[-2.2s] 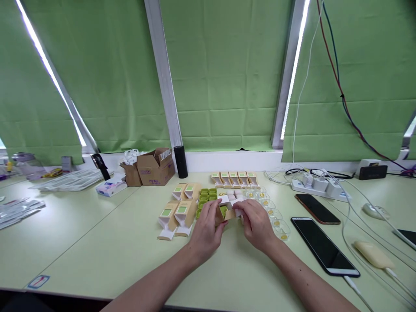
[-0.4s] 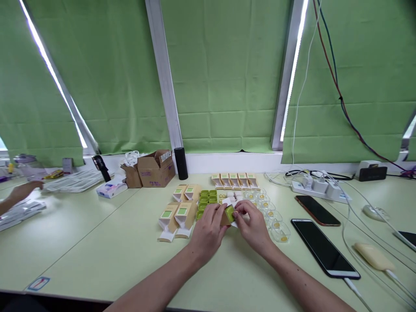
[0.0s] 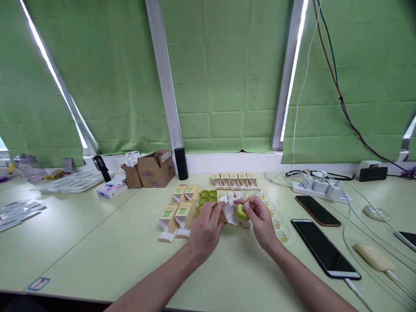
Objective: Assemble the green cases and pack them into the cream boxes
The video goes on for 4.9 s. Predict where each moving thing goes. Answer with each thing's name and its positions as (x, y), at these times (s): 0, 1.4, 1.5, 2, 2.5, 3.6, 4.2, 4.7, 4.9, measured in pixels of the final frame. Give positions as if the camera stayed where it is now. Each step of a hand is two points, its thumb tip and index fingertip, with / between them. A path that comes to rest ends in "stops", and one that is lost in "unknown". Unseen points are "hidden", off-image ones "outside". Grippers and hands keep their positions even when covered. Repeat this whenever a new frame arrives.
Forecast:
cream cardboard box: (225, 212) (208, 195) (206, 196) (207, 197) (209, 198) (221, 195) (229, 190) (227, 192) (226, 194)
green case lid: (241, 212) (234, 226) (230, 223) (229, 226) (227, 228) stops
clear plastic case base: (244, 222) (226, 234) (228, 234) (228, 236) (228, 237) stops
left hand: (220, 220)/(224, 202) (209, 204)/(201, 187) (207, 200)/(198, 186) (203, 196)/(203, 192) (205, 197)/(205, 194) (211, 199)/(210, 191) (228, 203)/(225, 189) (226, 207)/(222, 192) (225, 207)/(222, 192)
right hand: (244, 203)/(246, 209) (233, 218)/(233, 222) (230, 215)/(229, 218) (229, 219)/(225, 221) (227, 221)/(224, 223) (224, 200)/(223, 201) (234, 194)/(230, 198) (230, 198)/(229, 201) (230, 199)/(228, 200)

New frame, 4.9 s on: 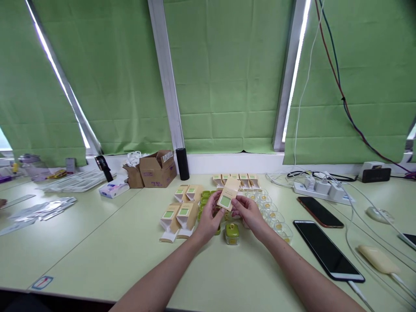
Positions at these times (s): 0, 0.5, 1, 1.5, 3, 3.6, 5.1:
cream cardboard box: (228, 194) (228, 195) (227, 197) (228, 195) (231, 199) (230, 202) (201, 173)
left hand: (227, 207)/(223, 193) (227, 208)/(223, 193) (227, 214)/(224, 192) (227, 207)/(220, 195) (221, 201)/(222, 200) (223, 200)/(221, 204) (200, 172)/(198, 176)
right hand: (231, 200)/(229, 201) (231, 200)/(230, 200) (231, 200)/(230, 201) (233, 199)/(230, 200) (235, 196)/(232, 202) (232, 198)/(231, 202) (237, 220)/(234, 216)

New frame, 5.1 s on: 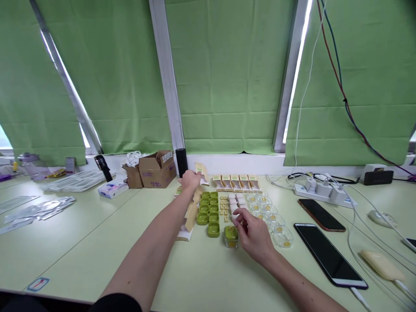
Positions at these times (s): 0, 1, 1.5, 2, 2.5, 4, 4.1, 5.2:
cream cardboard box: (202, 173) (209, 181) stops
green case lid: (231, 233) (231, 233) (231, 233) (233, 234) (230, 207) (232, 209) (233, 207) (231, 215)
clear plastic case base: (231, 243) (231, 243) (231, 243) (233, 243) (233, 213) (238, 212) (238, 212) (237, 215)
left hand: (201, 172)/(198, 177) (209, 177)/(204, 182) (215, 179)/(216, 175) (232, 243)/(239, 233) (230, 207)/(227, 200) (227, 212)/(227, 202) (226, 210)/(226, 202) (225, 212)/(224, 216)
right hand: (237, 222)/(235, 218) (238, 220)/(234, 214) (246, 213)/(243, 209) (245, 218)/(239, 213) (235, 214)/(231, 208) (239, 215)/(235, 206) (239, 215)/(237, 204) (233, 226)/(232, 208)

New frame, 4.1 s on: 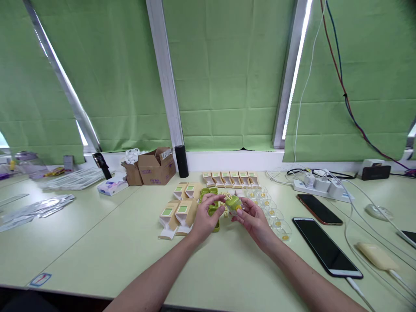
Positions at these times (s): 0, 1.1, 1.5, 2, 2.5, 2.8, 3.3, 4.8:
green case lid: (232, 203) (230, 211) (228, 210) (213, 200) (211, 197) (211, 198) (211, 198) (225, 202)
clear plastic case base: (237, 207) (236, 211) (236, 211) (234, 212) (250, 217) (270, 231) stops
small white plastic insert: hidden hidden hidden (220, 200) (217, 197) (218, 198) (217, 198) (231, 201)
left hand: (225, 206)/(225, 198) (224, 207)/(223, 212) (223, 208)/(223, 213) (212, 195)/(208, 199) (210, 193)/(206, 198) (211, 194)/(207, 198) (211, 196)/(207, 199) (213, 194)/(213, 205)
right hand: (237, 210)/(236, 200) (231, 221)/(231, 204) (232, 219)/(232, 202) (234, 220)/(233, 207) (258, 222)/(254, 224) (274, 234)/(269, 237) (276, 233)/(267, 227) (229, 206)/(229, 198)

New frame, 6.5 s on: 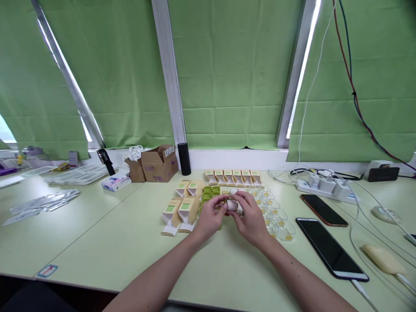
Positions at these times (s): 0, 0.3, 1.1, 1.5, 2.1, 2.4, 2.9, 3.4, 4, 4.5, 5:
green case lid: hidden hidden hidden (227, 202) (225, 201) (218, 196) stops
small white plastic insert: (232, 205) (231, 206) (231, 205) (233, 203) (237, 198) (244, 194) (242, 195) (241, 201) (237, 211) (237, 217) (238, 217)
left hand: (232, 205)/(230, 198) (231, 208)/(231, 199) (229, 205)/(232, 199) (232, 209)/(231, 197) (227, 205)/(224, 194) (221, 197)/(217, 188) (220, 196)/(216, 188) (220, 196)/(217, 188) (220, 196)/(216, 187) (220, 197)/(217, 188) (223, 199)/(218, 189)
right hand: (233, 210)/(229, 197) (232, 210)/(225, 199) (232, 208)/(226, 200) (232, 203)/(230, 198) (239, 196)/(237, 193) (248, 191)/(244, 193) (243, 195)/(242, 190) (235, 204)/(239, 191) (243, 216)/(234, 211) (243, 220)/(236, 217) (245, 220)/(236, 211)

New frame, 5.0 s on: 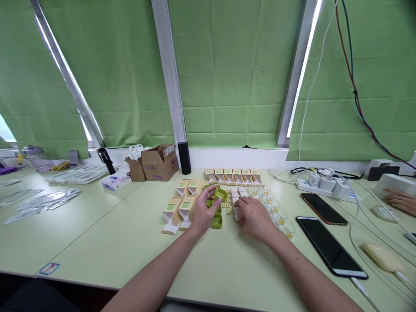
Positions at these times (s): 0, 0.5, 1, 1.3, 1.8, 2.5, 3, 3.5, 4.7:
green case lid: (220, 195) (225, 198) (232, 202) (232, 201) (234, 203) (236, 204) (234, 205) (234, 206) (235, 201)
small yellow plastic clip: hidden hidden hidden hidden (228, 210) (227, 203) stops
left hand: (223, 198)/(218, 188) (229, 205)/(220, 193) (235, 206)/(228, 201) (232, 202)/(227, 196) (227, 202)/(226, 196) (229, 204)/(229, 203) (227, 205)/(227, 206) (228, 206)/(226, 209) (226, 206)/(226, 198)
right hand: (245, 219)/(237, 210) (235, 211)/(232, 196) (235, 209)/(236, 197) (234, 209)/(236, 197) (234, 211)/(234, 197) (233, 210)/(232, 197) (232, 211)/(231, 198) (232, 213)/(229, 199) (232, 205)/(235, 191)

